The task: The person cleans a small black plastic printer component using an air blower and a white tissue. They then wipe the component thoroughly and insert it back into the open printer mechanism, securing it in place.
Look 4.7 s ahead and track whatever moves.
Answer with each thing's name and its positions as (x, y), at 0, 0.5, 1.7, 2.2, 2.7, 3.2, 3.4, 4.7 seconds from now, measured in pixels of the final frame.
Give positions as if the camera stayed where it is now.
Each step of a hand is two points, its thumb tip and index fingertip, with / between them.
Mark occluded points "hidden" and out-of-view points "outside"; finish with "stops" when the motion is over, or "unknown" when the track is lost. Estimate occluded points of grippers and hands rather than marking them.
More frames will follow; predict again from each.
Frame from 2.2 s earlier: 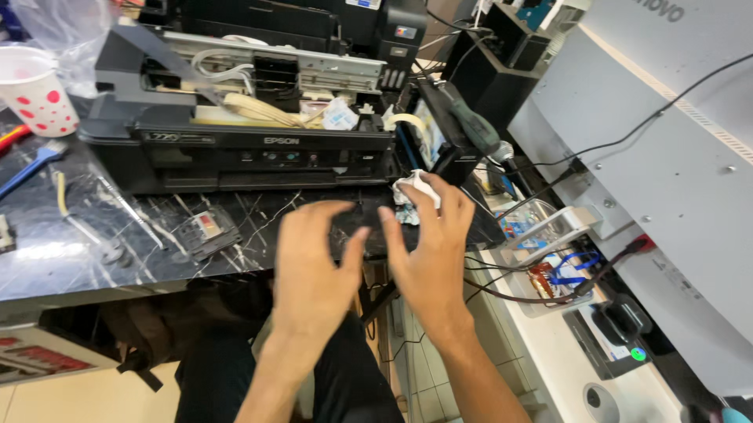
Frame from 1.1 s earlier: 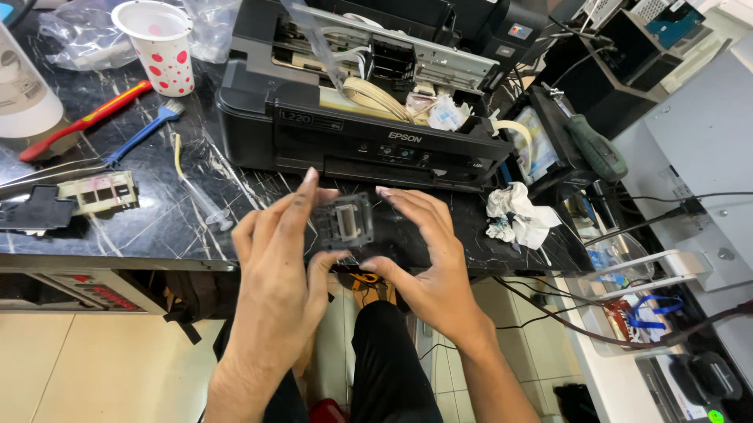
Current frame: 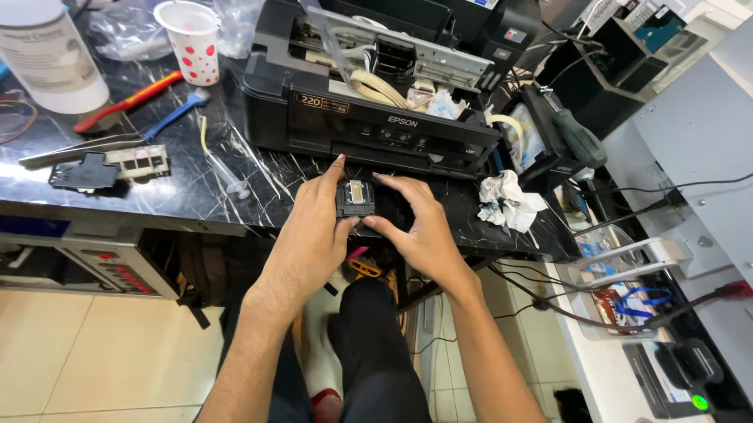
left hand: (353, 222)/(339, 157) (287, 205)/(270, 167) outside outside unknown
right hand: (368, 219)/(377, 177) (328, 207)/(333, 178) outside outside unknown

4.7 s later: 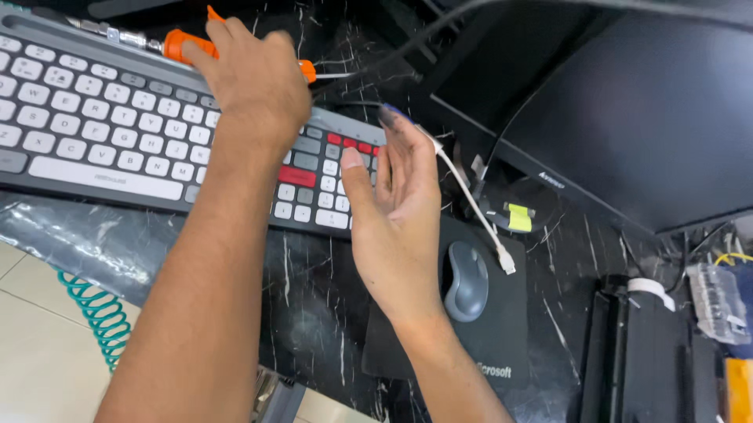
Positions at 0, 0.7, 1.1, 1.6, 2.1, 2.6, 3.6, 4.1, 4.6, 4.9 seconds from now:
orange air blow gun with coiled hose: (241, 59) (211, 161) (166, 314) outside outside outside hidden outside outside outside
left hand: (287, 92)/(281, 66) (20, 24)/(47, 61) (223, 301)/(180, 301) outside outside outside outside outside outside outside
right hand: (352, 159)/(384, 114) (301, 215)/(334, 147) outside/(341, 332) outside outside outside unknown

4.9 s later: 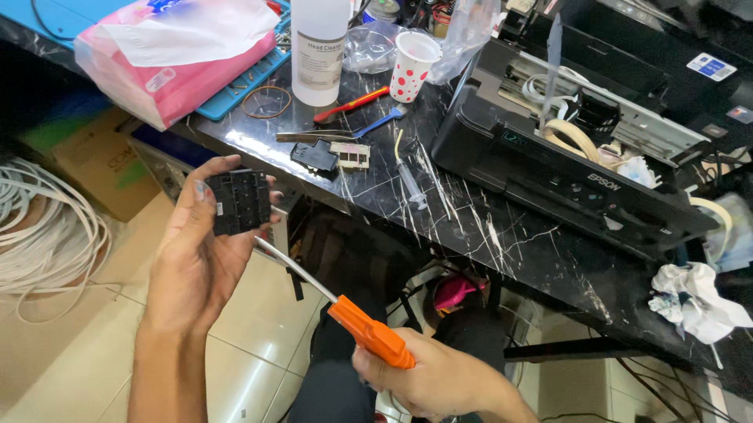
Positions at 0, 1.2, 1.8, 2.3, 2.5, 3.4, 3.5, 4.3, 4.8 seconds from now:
small black printer head component: (240, 201) (185, 215) (185, 218) (178, 222) (177, 222) (154, 205) (153, 205) (181, 243) (194, 274)
orange air blow gun with coiled hose: (369, 333) (332, 333) (332, 324) (323, 328) (320, 332) (295, 314) (294, 312) (283, 326) (251, 308)
left hand: (209, 188)/(238, 164) (151, 204)/(186, 176) (153, 204)/(185, 180) (152, 208)/(183, 185) (153, 209)/(185, 184) (118, 185)/(155, 161) (120, 187)/(156, 159) (164, 226)/(189, 212) (181, 259)/(196, 250)
right hand: (350, 360)/(383, 379) (309, 355)/(357, 369) (310, 345)/(352, 367) (301, 352)/(347, 366) (300, 357)/(344, 371) (271, 335)/(317, 358) (270, 334)/(314, 359) (264, 344)/(284, 363) (238, 323)/(263, 340)

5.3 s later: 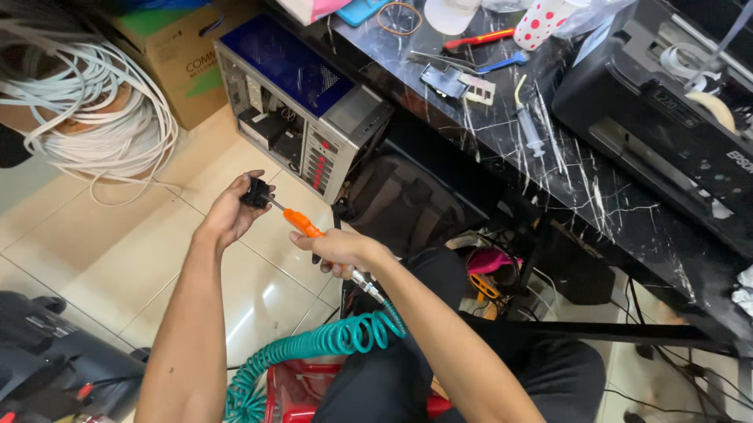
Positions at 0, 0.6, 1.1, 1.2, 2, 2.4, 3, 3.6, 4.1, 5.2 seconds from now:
small black printer head component: (255, 193) (239, 207) (235, 212) (236, 211) (236, 218) (236, 219) (234, 219) (237, 219) stops
orange air blow gun with coiled hose: (302, 224) (284, 231) (278, 238) (278, 238) (275, 243) stops
left hand: (248, 175)/(261, 170) (233, 190)/(246, 186) (229, 195)/(241, 190) (230, 195)/(242, 191) stops
right hand: (289, 239)/(312, 262) (278, 245)/(297, 262) (267, 253)/(294, 267) (267, 251)/(295, 266) (270, 256)/(294, 269) (267, 257)/(293, 272) (268, 260)/(293, 272) (267, 261)/(295, 272) stops

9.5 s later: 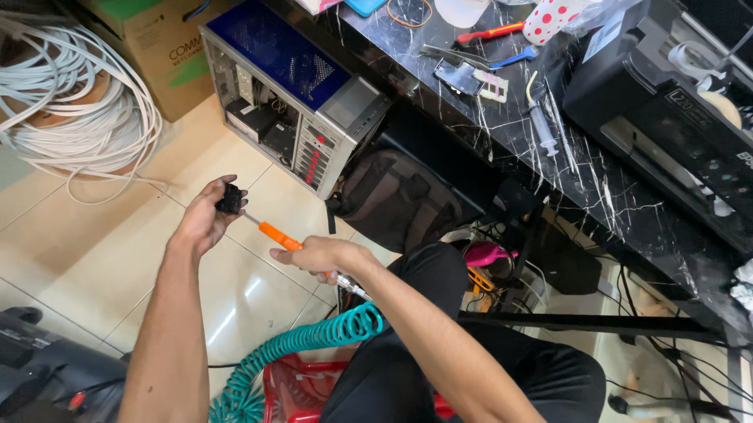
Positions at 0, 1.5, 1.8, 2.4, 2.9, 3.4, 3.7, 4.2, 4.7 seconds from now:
small black printer head component: (229, 199) (46, 338) outside outside outside outside (131, 330) (594, 214) outside
orange air blow gun with coiled hose: (279, 236) (126, 297) outside outside outside outside outside hidden hidden
left hand: (222, 182)/(234, 175) (3, 350)/(9, 319) outside outside outside outside (102, 345)/(118, 308) (615, 218)/(630, 176) outside
right hand: (277, 254)/(300, 267) (124, 304)/(130, 300) outside outside outside outside/(42, 408) (137, 305)/(128, 285) (623, 233)/(583, 181) outside/(747, 214)

